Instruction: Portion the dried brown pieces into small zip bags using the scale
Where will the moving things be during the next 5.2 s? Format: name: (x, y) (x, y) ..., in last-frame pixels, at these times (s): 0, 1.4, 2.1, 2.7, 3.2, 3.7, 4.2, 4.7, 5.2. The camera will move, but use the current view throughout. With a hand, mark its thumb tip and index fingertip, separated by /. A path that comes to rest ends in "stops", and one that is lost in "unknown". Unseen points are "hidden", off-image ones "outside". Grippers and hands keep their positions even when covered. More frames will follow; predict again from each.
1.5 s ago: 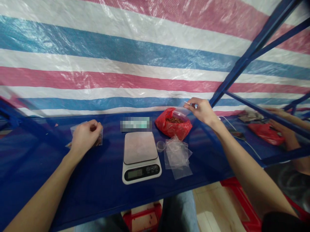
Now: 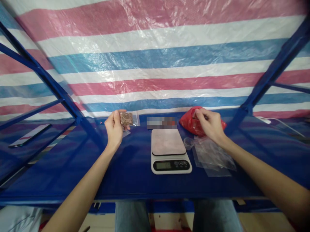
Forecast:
small clear zip bag: (129, 119) (171, 125) (172, 132) (172, 127) (172, 123) (189, 117) (204, 112) (203, 114) (205, 111)
left hand: (118, 110)/(127, 112) (176, 123)/(169, 128) (174, 124)/(173, 132) (166, 126)/(164, 130) (167, 120)/(169, 126) (145, 116)/(146, 126) (139, 119)/(139, 128) (136, 119)/(137, 127) (135, 118)/(136, 127)
right hand: (195, 110)/(194, 119) (169, 122)/(173, 124) (169, 128)/(175, 129) (177, 124)/(181, 121) (176, 113)/(173, 123) unknown

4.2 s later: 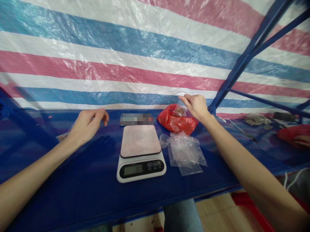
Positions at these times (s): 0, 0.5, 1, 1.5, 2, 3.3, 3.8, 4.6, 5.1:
small clear zip bag: (180, 108) (179, 110) (181, 107) (187, 112) (181, 130) hidden hidden hidden hidden
right hand: (178, 97)/(184, 105) (178, 108)/(182, 110) (182, 104)/(187, 106) (201, 118)/(194, 104) (184, 126)/(172, 125) (150, 113)/(150, 115) (142, 113)/(144, 118) (154, 112)/(158, 117) (152, 116)/(153, 118)

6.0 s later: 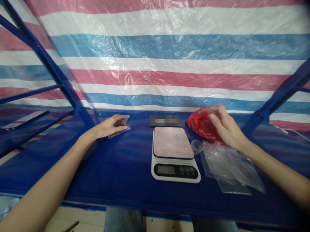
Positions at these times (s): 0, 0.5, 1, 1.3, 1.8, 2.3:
small clear zip bag: (121, 121) (124, 105) (144, 92) (169, 65) (191, 54) (178, 76)
left hand: (127, 126)/(127, 117) (123, 106)/(124, 109) (138, 100)/(143, 105) (159, 80)/(163, 87) (177, 75)/(171, 91) (176, 96)/(174, 104)
right hand: (210, 115)/(205, 113) (217, 111)/(215, 111) (194, 106)/(189, 107) (170, 84)/(171, 92) (176, 78)/(178, 85) (168, 89)/(170, 97)

